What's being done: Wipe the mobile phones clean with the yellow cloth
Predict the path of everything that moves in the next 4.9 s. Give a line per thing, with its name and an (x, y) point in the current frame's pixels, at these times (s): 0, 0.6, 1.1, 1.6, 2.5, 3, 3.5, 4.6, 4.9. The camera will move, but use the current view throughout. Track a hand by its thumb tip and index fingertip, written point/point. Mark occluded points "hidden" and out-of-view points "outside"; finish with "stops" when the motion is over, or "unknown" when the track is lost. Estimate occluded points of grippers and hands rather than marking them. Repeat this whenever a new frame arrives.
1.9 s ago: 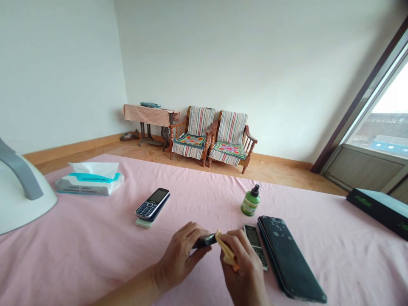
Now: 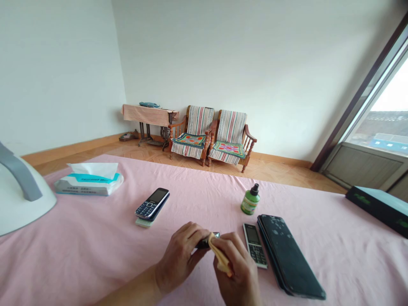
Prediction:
small black mobile phone: (205, 242) (203, 238) (206, 232) (210, 235) (215, 251) (212, 253) (214, 247) (211, 244) (210, 243)
yellow cloth: (220, 256) (224, 250) (214, 265) (219, 261) (234, 237) (223, 245) (231, 238) (226, 240) (229, 232)
left hand: (212, 248)/(214, 241) (212, 241)/(213, 235) (207, 233)/(205, 210) (200, 260)/(217, 229) (206, 263)/(204, 266) (205, 265)/(213, 257) (202, 259)/(212, 253) unknown
right hand: (222, 255)/(210, 245) (223, 242)/(217, 245) (206, 246)/(207, 254) (212, 241)/(214, 250) (234, 233)/(229, 230) (229, 253)/(215, 241) (236, 241)/(225, 232) (229, 245)/(219, 233) (231, 240)/(220, 229)

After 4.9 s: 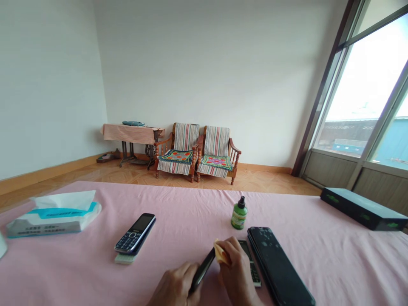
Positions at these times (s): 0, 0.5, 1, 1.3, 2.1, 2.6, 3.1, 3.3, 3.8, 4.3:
yellow cloth: (221, 253) (206, 281) (216, 264) (223, 259) (214, 270) (208, 286) (222, 268) (210, 289) (218, 273) (211, 283)
left hand: (195, 282)/(205, 277) (200, 285)/(207, 278) (197, 282)/(205, 278) (198, 282)/(204, 281) (200, 285)/(203, 286) (199, 288)/(203, 290) (195, 287)/(198, 284) stops
right hand: (224, 262)/(212, 251) (214, 287)/(199, 271) (221, 273)/(208, 258) (226, 265)/(214, 252) (218, 283)/(203, 270) (215, 285)/(201, 283) (223, 271)/(213, 271) (216, 283)/(203, 283) (219, 276)/(207, 275) (214, 284)/(201, 284)

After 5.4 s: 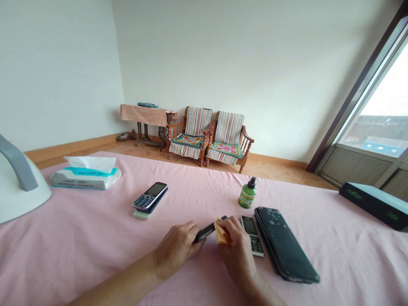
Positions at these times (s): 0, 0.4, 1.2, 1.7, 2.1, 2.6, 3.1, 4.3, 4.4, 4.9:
yellow cloth: (221, 233) (233, 229) (226, 228) (219, 231) (229, 225) (233, 231) (218, 234) (211, 242) (220, 237) (211, 244)
left hand: (201, 238)/(201, 243) (202, 236)/(199, 242) (202, 235)/(201, 241) (203, 235)/(202, 241) (202, 236)/(202, 241) (202, 237)/(200, 242) (201, 239)/(201, 243) (206, 232)/(211, 220) stops
right hand: (231, 235)/(220, 226) (234, 227)/(227, 221) (226, 228)/(217, 224) (224, 236)/(211, 226) (230, 227)/(220, 219) (230, 216)/(225, 217) (222, 245)/(206, 233) (220, 245)/(204, 231) (223, 243)/(208, 230) (222, 246)/(205, 233)

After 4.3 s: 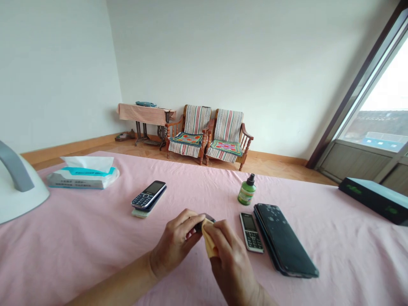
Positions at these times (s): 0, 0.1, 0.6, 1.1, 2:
yellow cloth: (209, 240) (218, 235) (209, 243) (219, 238) (217, 238)

